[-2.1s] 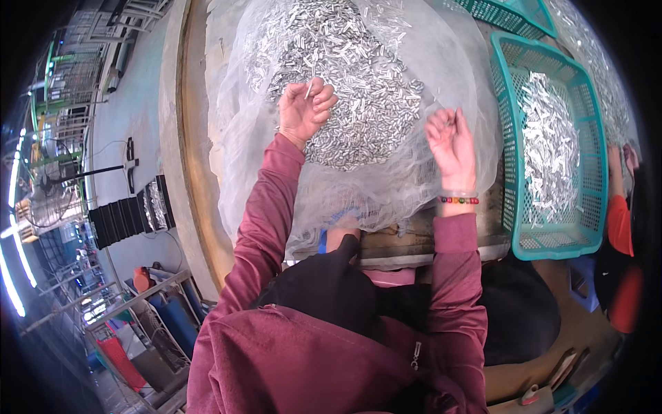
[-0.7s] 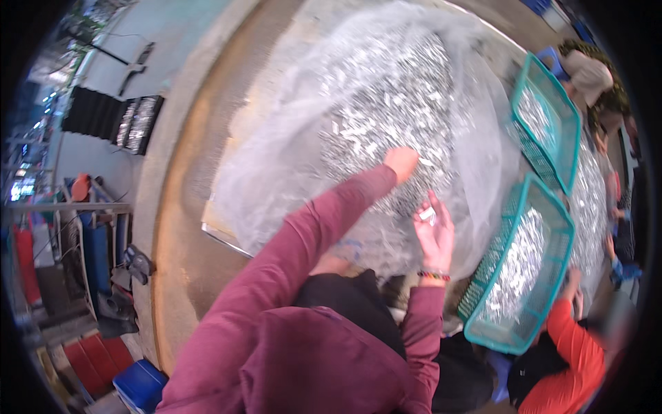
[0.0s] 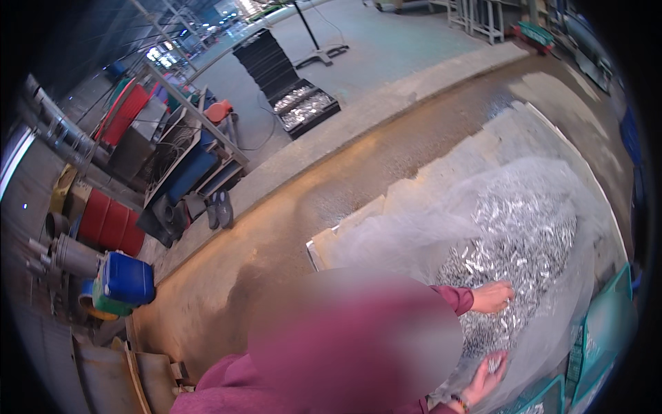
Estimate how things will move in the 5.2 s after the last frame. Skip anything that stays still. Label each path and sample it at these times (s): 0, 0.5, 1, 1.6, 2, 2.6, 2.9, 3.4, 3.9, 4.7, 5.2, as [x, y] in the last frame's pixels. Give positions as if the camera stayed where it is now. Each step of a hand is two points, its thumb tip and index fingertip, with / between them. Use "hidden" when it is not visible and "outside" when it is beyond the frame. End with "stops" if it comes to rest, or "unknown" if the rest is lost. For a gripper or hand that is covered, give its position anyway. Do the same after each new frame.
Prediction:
bunch of small silver metal pieces: hidden hidden [484, 367] [473, 342] [485, 370] [462, 347] [466, 369] [486, 376] [475, 365] [494, 344] [501, 367]
left hand: [501, 308]/[506, 304] [475, 316]/[477, 312] [476, 294]/[480, 291] [465, 309]/[466, 305] [476, 304]/[472, 298] [489, 296]/[479, 295] [464, 307]/[460, 296] [482, 300]/[483, 304] [500, 302]/[491, 315] [509, 304]/[503, 310] [494, 310]/[496, 307]
right hand: [504, 364]/[506, 353] [501, 412]/[506, 404] [490, 353]/[487, 353] [468, 336]/[468, 339] [498, 358]/[489, 361] [459, 340]/[460, 341] [476, 354]/[476, 354] [506, 369]/[491, 373] [493, 355]/[488, 349] [489, 335]/[490, 338] [515, 354]/[513, 352]

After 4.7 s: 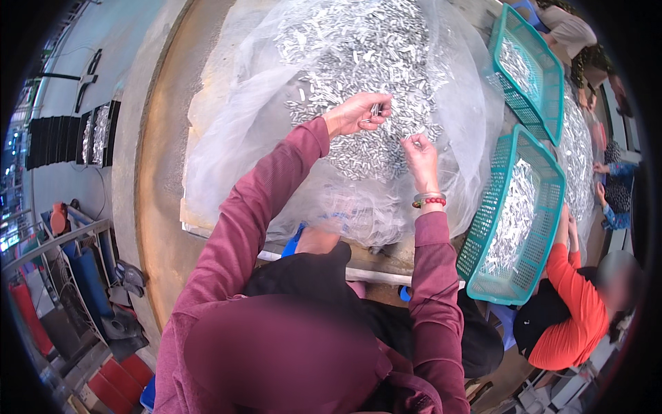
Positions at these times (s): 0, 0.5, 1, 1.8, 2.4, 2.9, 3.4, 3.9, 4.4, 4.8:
bunch of small silver metal pieces: [417, 146] [445, 162] [428, 176] [398, 177] [429, 176] [429, 186] [404, 178] [409, 179] [408, 176] [422, 192]
left hand: [392, 100]/[392, 110] [386, 117]/[385, 113] [368, 94]/[369, 103] [381, 136]/[378, 128] [340, 117]/[339, 109] [340, 108]/[345, 102] [344, 112]/[342, 111] [353, 113]/[351, 113] [411, 158]/[417, 153] [386, 131]/[400, 122]
right hand: [403, 142]/[407, 144] [447, 140]/[442, 139] [438, 163]/[432, 162] [412, 162]/[394, 150] [439, 164]/[434, 164] [439, 167]/[435, 176] [416, 163]/[405, 152] [418, 167]/[408, 154] [422, 163]/[410, 150] [431, 177]/[425, 167]

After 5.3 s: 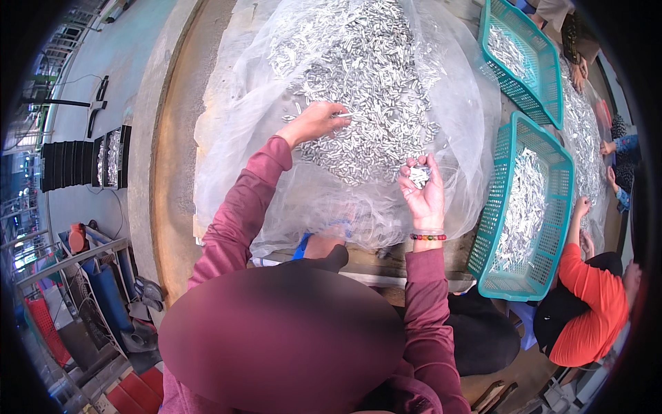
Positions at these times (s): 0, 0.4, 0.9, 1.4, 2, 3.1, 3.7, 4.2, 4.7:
bunch of small silver metal pieces: [419, 176] [425, 181] [416, 182] [416, 181] [420, 174] [418, 174] [380, 177] [412, 167] [544, 231]
left hand: [346, 122]/[344, 120] [355, 121]/[360, 119] [343, 143]/[332, 140] [327, 117]/[327, 121] [333, 103]/[337, 110] [347, 129]/[341, 136] [360, 147]/[359, 141] [403, 154]/[411, 149] [331, 91]/[329, 85]
right hand: [432, 156]/[424, 161] [431, 157]/[418, 148] [413, 158]/[405, 153] [422, 155]/[410, 156] [430, 146]/[419, 148] [409, 149]/[408, 144] [390, 162]/[383, 158] [422, 148]/[414, 149] [553, 230]/[549, 217]

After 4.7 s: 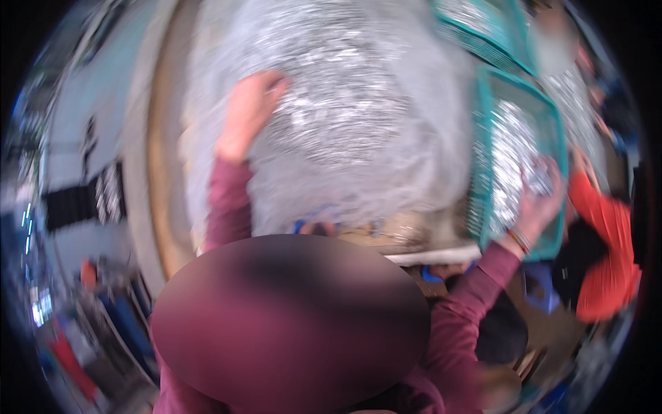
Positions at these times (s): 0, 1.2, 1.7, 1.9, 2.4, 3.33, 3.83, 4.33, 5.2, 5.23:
bunch of small silver metal pieces: hidden hidden hidden hidden hidden [343, 176] [349, 189] [365, 173] [365, 159] [364, 157]
left hand: [286, 83]/[285, 79] [313, 120]/[311, 115] [309, 129]/[308, 124] [305, 117]/[307, 108] [321, 141]/[312, 140] [292, 109]/[304, 125] [344, 149]/[339, 162] [339, 170]/[334, 168] [339, 124]/[343, 121] [344, 129]/[348, 124]
right hand: [548, 175]/[541, 162] [344, 140]/[343, 138] [355, 140]/[353, 122] [346, 142]/[341, 130] [341, 170]/[336, 164] [349, 170]/[347, 176] [348, 181]/[346, 178] [357, 159]/[352, 158] [376, 144]/[362, 137] [377, 143]/[362, 135]

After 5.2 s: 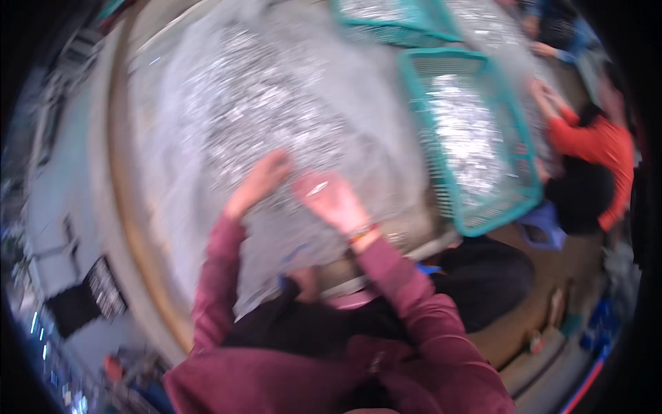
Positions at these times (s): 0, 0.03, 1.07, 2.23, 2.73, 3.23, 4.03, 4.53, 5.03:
bunch of small silver metal pieces: [318, 188] [316, 187] [339, 178] [345, 176] [349, 183] [338, 183] [325, 194] [319, 197] [342, 182]
left hand: [282, 165]/[286, 159] [288, 169]/[291, 161] [271, 159]/[269, 153] [246, 145]/[249, 138] [284, 169]/[278, 163] [256, 165]/[257, 180] [281, 173]/[283, 173] [279, 181]/[281, 183] [270, 160]/[276, 163]
right hand: [323, 170]/[308, 169] [324, 169]/[307, 167] [345, 160]/[326, 154] [346, 160]/[329, 152] [351, 166]/[336, 159] [339, 166]/[325, 160] [317, 174]/[309, 173] [306, 202]/[300, 183] [343, 159]/[335, 167]

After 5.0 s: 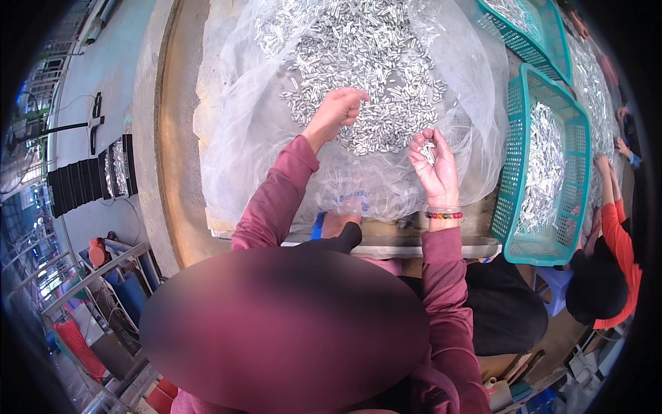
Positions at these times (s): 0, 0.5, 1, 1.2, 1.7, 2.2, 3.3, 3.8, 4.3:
bunch of small silver metal pieces: [428, 152] [425, 148] [428, 152] [427, 151] [426, 154] [439, 166] [454, 158] [441, 173] [455, 158]
left hand: [362, 95]/[365, 101] [328, 86]/[337, 80] [354, 101]/[355, 98] [350, 87]/[358, 87] [370, 101]/[367, 102] [399, 85]/[398, 84] [389, 86]/[386, 83] [409, 95]/[407, 91] [435, 93]/[444, 92]
right hand: [438, 131]/[429, 135] [433, 128]/[424, 130] [436, 131]/[428, 133] [438, 130]/[429, 133] [435, 133]/[428, 135] [449, 146]/[442, 148] [466, 142]/[458, 142] [457, 158]/[441, 144] [467, 144]/[461, 136]

